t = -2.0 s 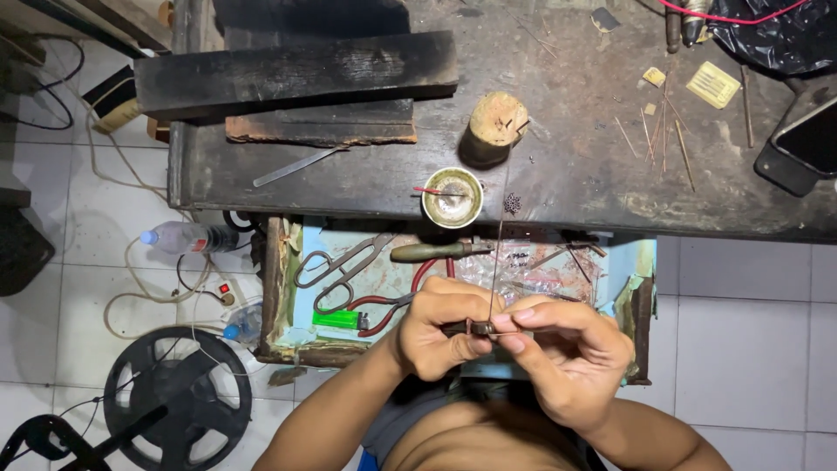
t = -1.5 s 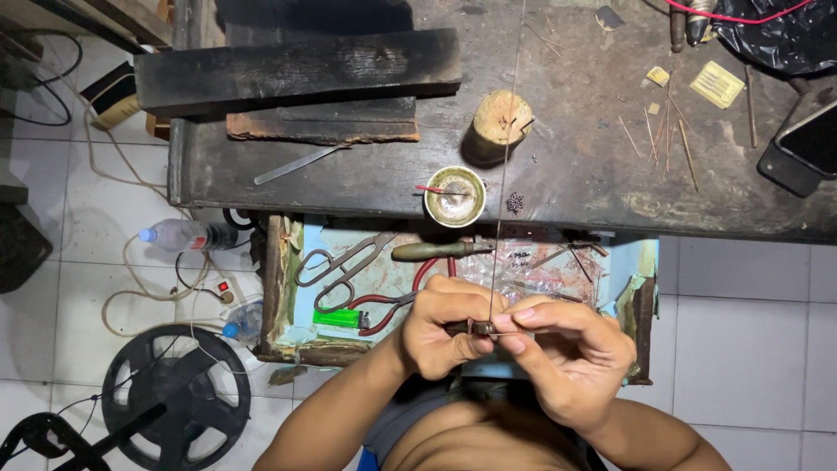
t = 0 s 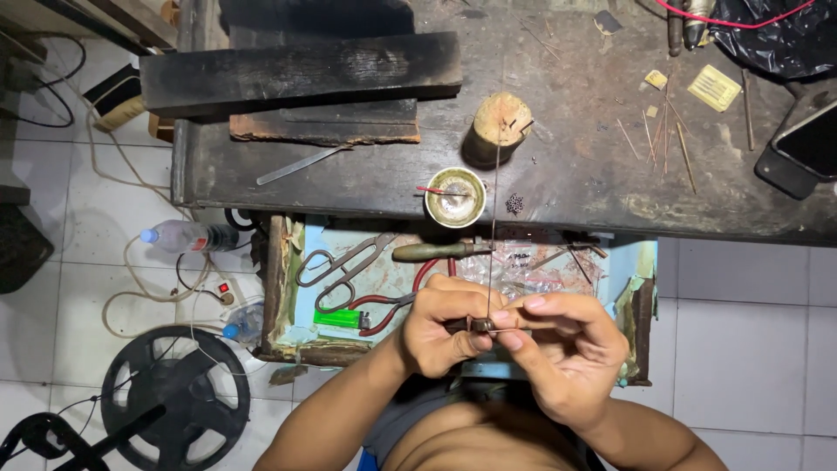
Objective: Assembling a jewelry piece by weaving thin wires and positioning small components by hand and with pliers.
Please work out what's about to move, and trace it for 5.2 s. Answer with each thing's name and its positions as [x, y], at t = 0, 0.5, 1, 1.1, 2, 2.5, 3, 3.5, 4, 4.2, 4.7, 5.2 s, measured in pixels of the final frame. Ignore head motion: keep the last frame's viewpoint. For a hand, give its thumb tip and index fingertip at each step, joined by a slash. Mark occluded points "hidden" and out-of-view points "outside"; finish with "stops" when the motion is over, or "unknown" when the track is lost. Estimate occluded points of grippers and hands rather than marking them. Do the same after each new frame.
red-handled pliers: [460, 324] [460, 325] [460, 326] [460, 325] [462, 327] [461, 326] [460, 326] [429, 308] stops
metal shears: [349, 266] [349, 266] [349, 266] [349, 266] [349, 266] [349, 266] [349, 266] [349, 266] [362, 265] [374, 297] [498, 303] [506, 302]
long thin copper wire: [494, 216] [494, 211] [495, 211] [494, 211] [495, 210] [493, 205] [448, 177] [416, 188] [425, 224] [427, 210] [401, 210] [412, 203]
left hand: [489, 344]/[500, 334] [490, 344]/[511, 326] [489, 342]/[511, 325] [488, 342]/[511, 325] [492, 342]/[509, 328] [491, 340]/[498, 332] [491, 324]/[471, 329] [428, 316]/[422, 290] [342, 298]/[331, 285] [345, 337]/[346, 317] [473, 357]/[454, 366] [478, 349]/[461, 362]
right hand: [509, 336]/[533, 309] [509, 333]/[522, 320] [507, 335]/[526, 319] [507, 332]/[525, 319] [505, 332]/[525, 317] [498, 338]/[537, 302] [497, 321]/[523, 299] [511, 272]/[522, 246] [528, 251]/[543, 220] [541, 250]/[557, 226] stops

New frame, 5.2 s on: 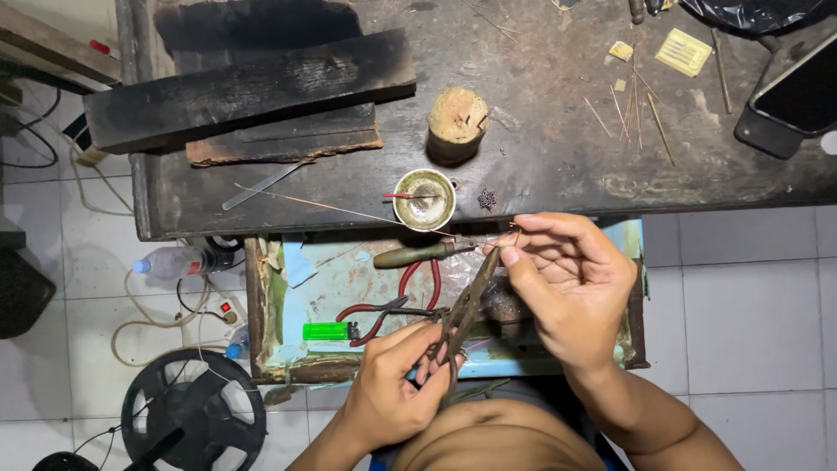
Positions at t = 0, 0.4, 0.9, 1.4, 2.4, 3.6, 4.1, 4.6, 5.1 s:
metal shears: [462, 314] [463, 311] [496, 294] [546, 279] [533, 267] [404, 296] [327, 315] stops
long thin copper wire: [369, 216] [376, 214] [442, 200] [483, 155] [527, 161] [518, 171] stops
small copper wire loop: hidden hidden hidden hidden hidden [490, 251] [461, 228] [472, 220] [477, 216]
left hand: [456, 356]/[439, 372] [456, 355]/[448, 364] [479, 340]/[465, 354] [510, 327]/[497, 333] [499, 309]/[485, 317] [410, 293]/[411, 266] [439, 236]/[442, 222] [461, 222]/[467, 216] [464, 209]/[482, 212]
right hand: [506, 250]/[523, 222] [509, 248]/[525, 221] [540, 236]/[557, 212] [605, 225]/[623, 208] [589, 215]/[609, 196] [501, 262]/[540, 229] [491, 239]/[531, 195] [484, 221]/[500, 205] [480, 233]/[515, 202]

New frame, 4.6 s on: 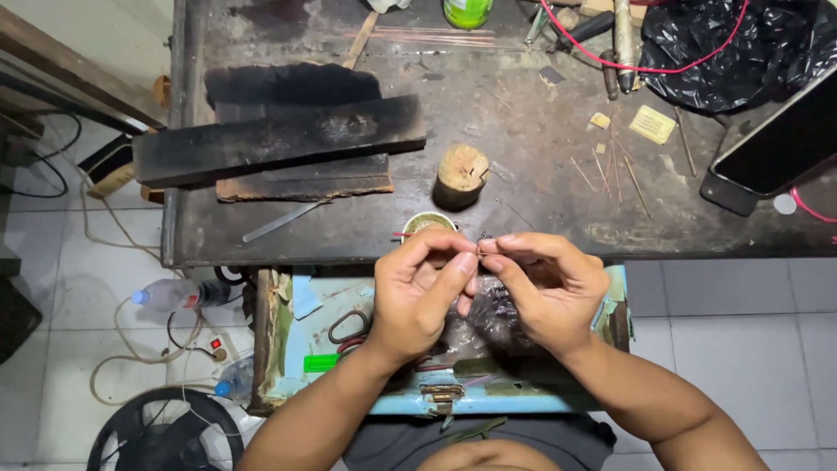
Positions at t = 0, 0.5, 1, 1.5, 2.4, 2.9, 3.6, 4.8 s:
small copper wire loop: [479, 255] [483, 253] [483, 258] [491, 282] [492, 289] [489, 267] stops
left hand: [470, 257]/[475, 251] [471, 247]/[486, 250] [473, 251]/[487, 254] [474, 281]/[478, 280] [475, 287]/[480, 283] [478, 260]/[493, 263] [481, 263]/[494, 265] [484, 269]/[501, 265]
right hand: [489, 257]/[504, 244] [486, 268]/[517, 242] [485, 273]/[515, 250] [491, 290]/[510, 286] [492, 295]/[511, 296] [487, 288]/[519, 261] [486, 283]/[509, 264] [487, 280]/[501, 272]

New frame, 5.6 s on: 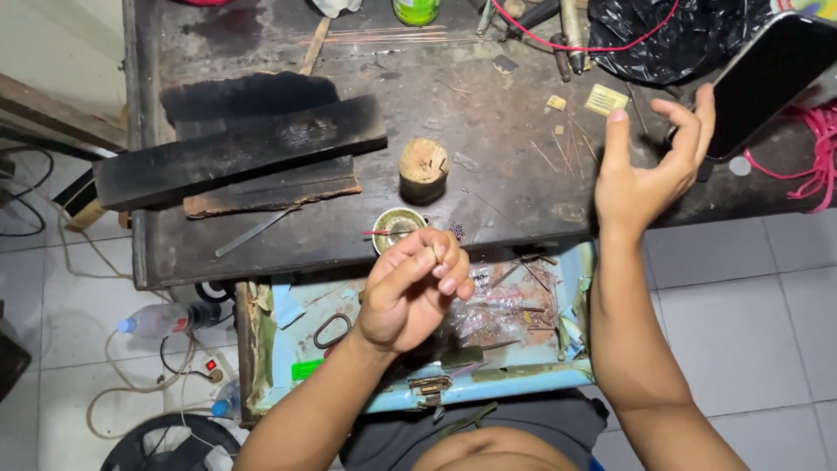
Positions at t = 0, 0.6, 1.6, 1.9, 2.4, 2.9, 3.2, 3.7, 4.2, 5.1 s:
small copper wire loop: [438, 253] [395, 245] [442, 246] [439, 246] [414, 246] [440, 256] [442, 253] [440, 249] [444, 253] [446, 267]
small dark filigree ornament: [456, 232] [456, 232] [456, 232] [455, 230] [452, 228] [464, 232] [463, 235] [466, 250] [465, 255] [464, 268]
left hand: [434, 257]/[440, 260] [391, 247]/[401, 249] [432, 247]/[438, 244] [431, 246]/[437, 242] [407, 239]/[411, 244] [426, 251]/[431, 256] [425, 249]/[432, 257] [434, 254]/[441, 260] [437, 255]/[444, 259] [442, 260]/[450, 264]
right hand: [624, 113]/[651, 109] [501, 179]/[508, 178] [449, 247]/[456, 234] [446, 245]/[453, 220] [458, 236]/[448, 218] [456, 247]/[464, 217] [463, 243]/[461, 222] [461, 255]/[466, 242] [459, 257]/[462, 244] [464, 270]/[471, 262]

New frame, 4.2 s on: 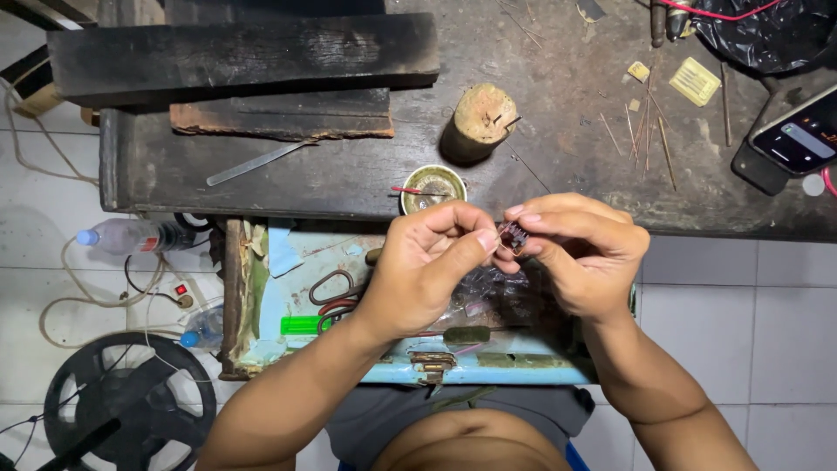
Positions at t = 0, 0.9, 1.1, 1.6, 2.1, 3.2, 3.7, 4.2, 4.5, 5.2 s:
small copper wire loop: [504, 235] [505, 253] [505, 254] [511, 265] [510, 272] [513, 276] [517, 263] [526, 268] [527, 254] [514, 246]
small dark filigree ornament: [514, 237] [512, 252] [512, 253] [521, 267] [519, 274] [521, 280] [527, 270] [534, 271] [533, 252] [520, 241]
left hand: [496, 237]/[501, 242] [504, 245]/[509, 250] [507, 244]/[511, 252] [505, 260]/[502, 262] [501, 262]/[502, 268] [504, 275]/[506, 275] [507, 261]/[513, 263] [515, 269]/[519, 266] [524, 266]/[524, 245] [514, 244]/[509, 232]
right hand: [517, 242]/[520, 226] [521, 258]/[530, 251] [520, 259]/[532, 253] [523, 267]/[541, 273] [528, 269]/[544, 285] [527, 256]/[538, 282] [531, 297]/[549, 269] [533, 291]/[553, 272] [537, 265]/[548, 242] [513, 260]/[533, 233]

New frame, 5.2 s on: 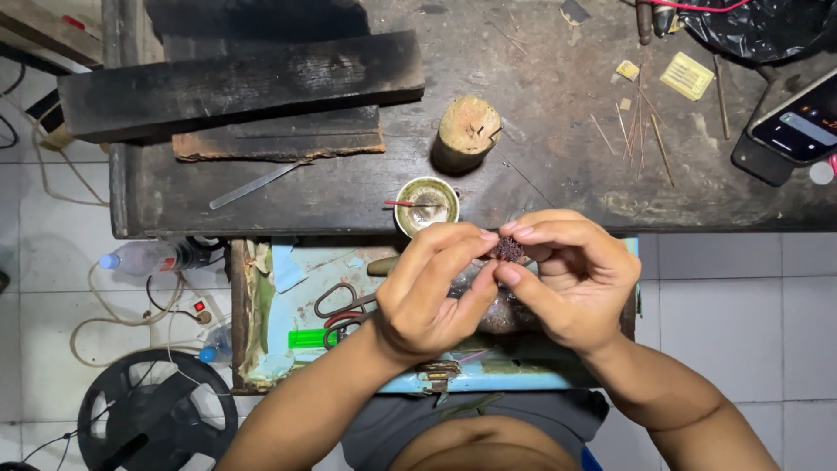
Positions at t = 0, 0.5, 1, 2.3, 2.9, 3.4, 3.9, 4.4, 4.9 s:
red-handled pliers: [347, 323] [347, 323] [347, 323] [347, 323] [347, 323] [347, 323] [347, 323] [347, 323] [395, 332]
small copper wire loop: [501, 254] [501, 256] [501, 254] [496, 252] [495, 246] [508, 255] [506, 285] [516, 277] [524, 272]
small dark filigree ornament: [509, 249] [507, 251] [506, 249] [501, 250] [503, 248] [544, 203] [513, 216] stops
left hand: [497, 253]/[491, 241] [495, 260]/[490, 246] [495, 257]/[490, 246] [495, 255]/[475, 240] [489, 252]/[489, 246] [494, 256]/[492, 253] [495, 291]/[499, 286] [426, 338]/[433, 325] [403, 352]/[399, 329]
right hand: [503, 267]/[522, 240] [500, 276]/[523, 243] [500, 269]/[524, 237] [504, 273]/[513, 231] [510, 246]/[516, 232] [545, 196]/[552, 190] [516, 275]/[526, 249] [510, 320]/[512, 314] [534, 282]/[537, 253]

